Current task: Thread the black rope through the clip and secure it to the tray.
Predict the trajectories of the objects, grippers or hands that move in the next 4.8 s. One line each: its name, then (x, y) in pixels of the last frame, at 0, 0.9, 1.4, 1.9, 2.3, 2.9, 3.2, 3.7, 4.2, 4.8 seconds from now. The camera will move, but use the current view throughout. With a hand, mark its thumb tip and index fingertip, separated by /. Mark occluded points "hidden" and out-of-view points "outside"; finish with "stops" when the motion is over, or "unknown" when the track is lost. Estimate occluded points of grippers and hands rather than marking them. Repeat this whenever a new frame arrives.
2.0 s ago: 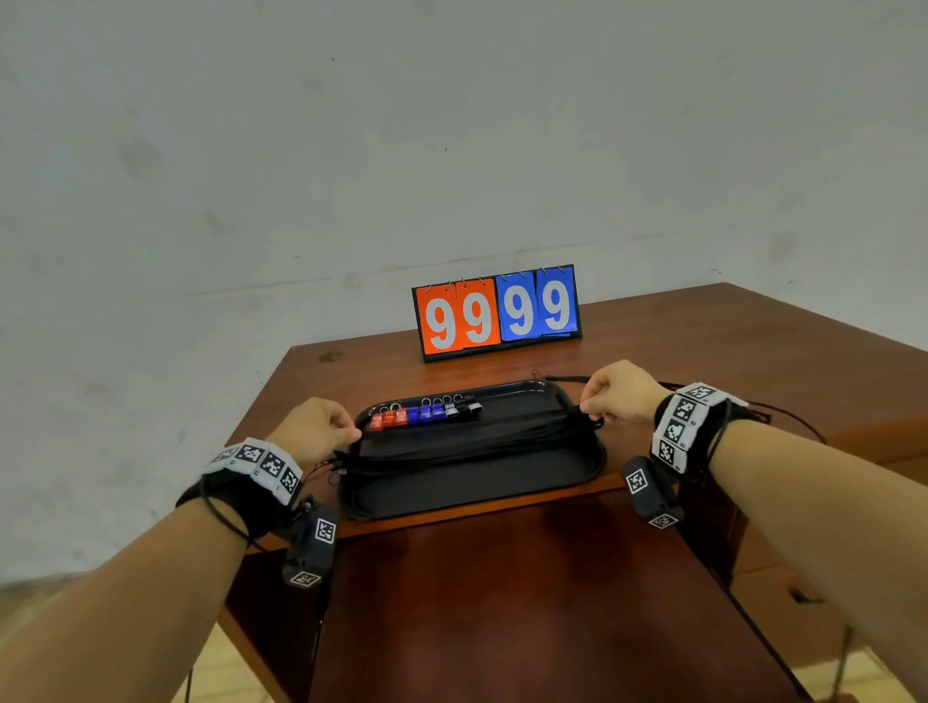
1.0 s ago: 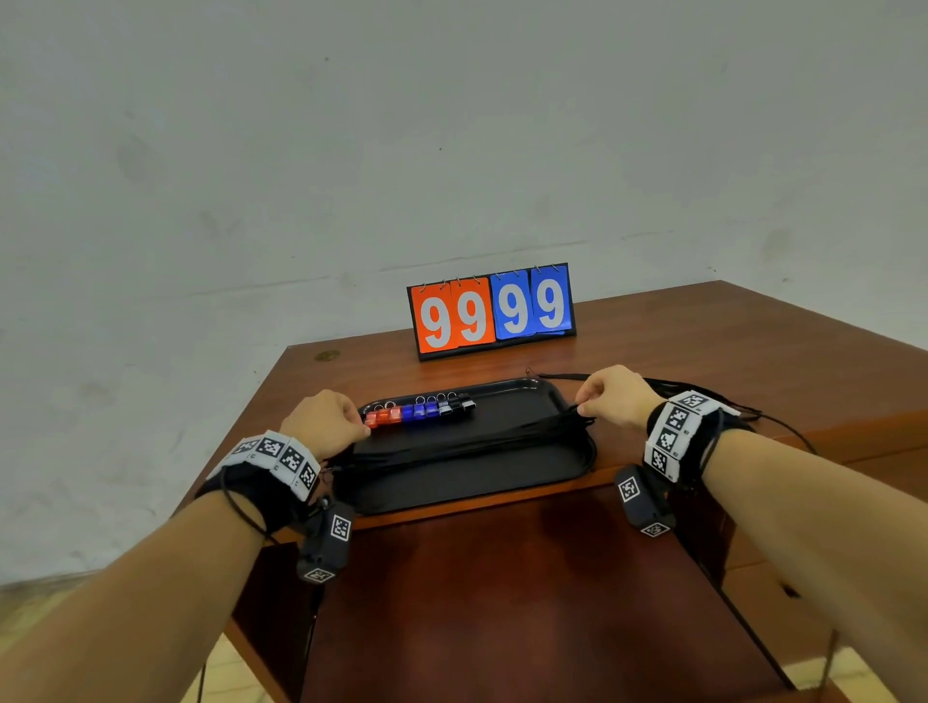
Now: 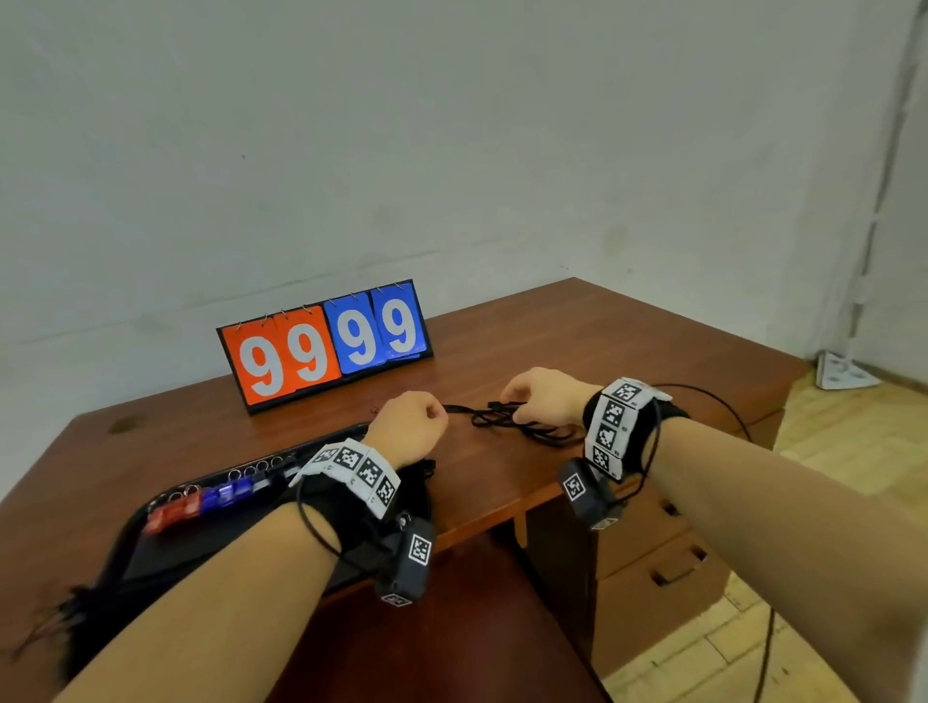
black rope: (496, 413) (435, 373) (461, 363) (447, 385) (423, 385) (389, 333) (362, 335) (288, 390) (227, 492) (234, 551)
left hand: (442, 416)/(445, 426) (390, 384)/(399, 385) (418, 398)/(409, 363) (417, 365)/(422, 377) (399, 352)/(395, 355) (278, 353)/(282, 355) (242, 359)/(247, 362) (152, 415)/(162, 414) (65, 520)/(76, 515) (72, 593)/(78, 592)
right hand: (515, 415)/(503, 399) (453, 380)/(450, 380) (447, 340)/(435, 335) (457, 358)/(445, 343) (401, 381)/(393, 365) (455, 334)/(445, 340) (470, 327)/(459, 337) (431, 363)/(420, 376) (405, 433)/(405, 438) (415, 464)/(414, 465)

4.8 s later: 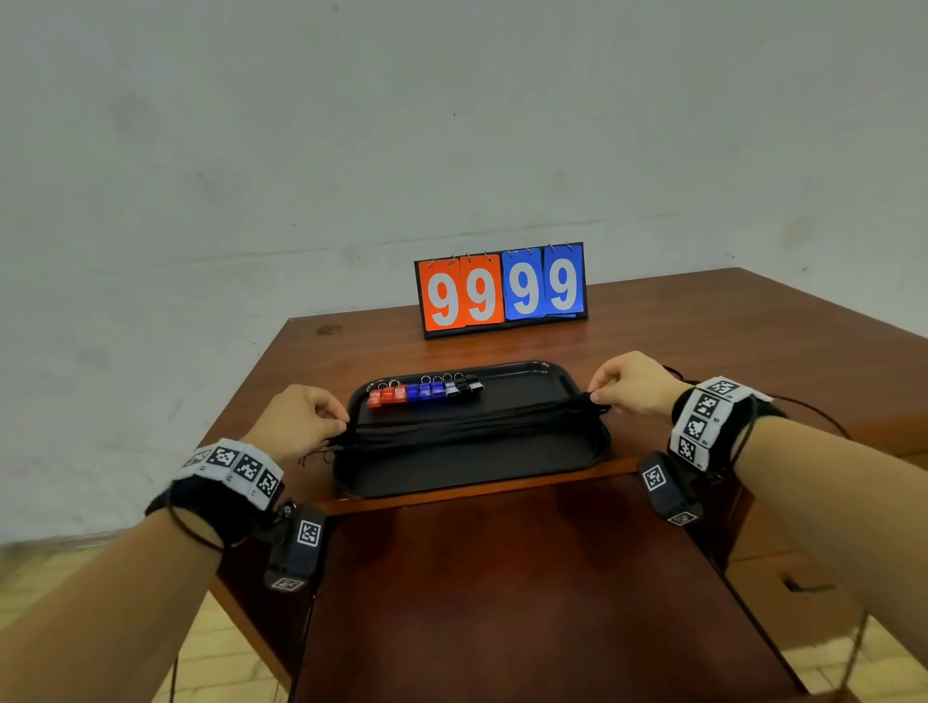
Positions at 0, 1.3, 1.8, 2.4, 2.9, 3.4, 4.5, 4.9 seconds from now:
black rope: (676, 375) (676, 375) (651, 384) (631, 386) (671, 356) (690, 353) (652, 285) (603, 288)
left hand: (339, 427)/(345, 427) (500, 372)/(504, 367) (609, 375)/(616, 369) (616, 379)/(621, 370) (630, 343)/(631, 316) (658, 311)/(662, 306) (551, 264)/(561, 270) (464, 265)/(475, 271)
right hand: (595, 397)/(594, 397) (668, 363)/(663, 354) (682, 394)/(669, 379) (641, 405)/(640, 399) (664, 330)/(663, 332) (684, 302)/(684, 306) (683, 283)/(665, 285) (671, 293)/(656, 293)

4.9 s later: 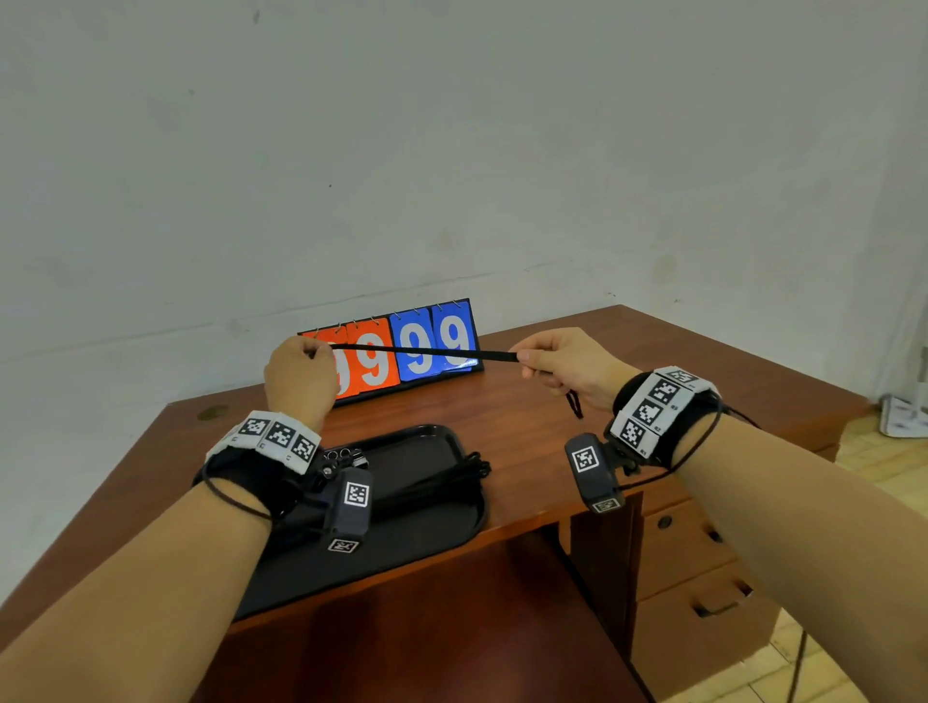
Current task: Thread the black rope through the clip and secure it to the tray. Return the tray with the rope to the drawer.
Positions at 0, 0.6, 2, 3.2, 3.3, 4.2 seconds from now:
black rope: (464, 354) (383, 375) (343, 511) (345, 515) (345, 515) hidden
left hand: (318, 345)/(332, 350) (223, 383)/(238, 387) (184, 552)/(195, 545) (173, 518)/(181, 521) (187, 517)/(194, 512) (208, 525)/(214, 531)
right hand: (523, 354)/(511, 355) (519, 364)/(508, 366) (468, 464)/(466, 466) (458, 450)/(460, 450) (462, 447)/(463, 448) (468, 453)/(471, 457)

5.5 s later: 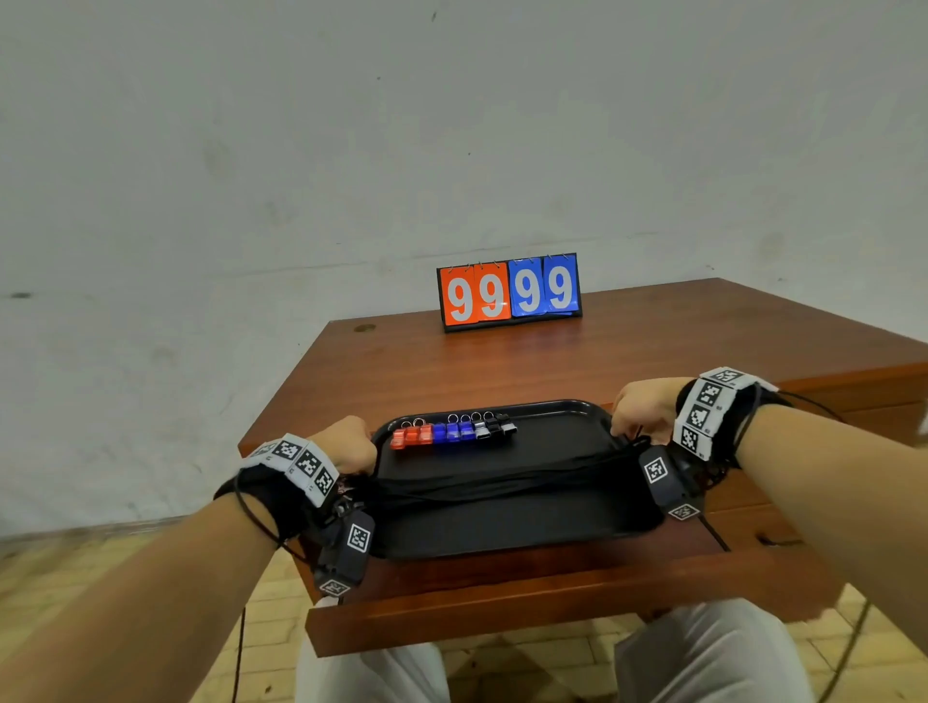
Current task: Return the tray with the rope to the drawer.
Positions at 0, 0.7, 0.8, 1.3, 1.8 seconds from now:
black plastic tray: (505, 480) (507, 506) (508, 506) (510, 514) (515, 525)
left hand: (364, 469)/(367, 468) (374, 488)/(381, 480) (378, 489)/(383, 479) (388, 500)/(387, 479) (390, 517)/(388, 490)
right hand: (617, 434)/(624, 438) (603, 457)/(612, 454) (601, 459)/(610, 455) (602, 472)/(607, 467) (608, 479)/(616, 475)

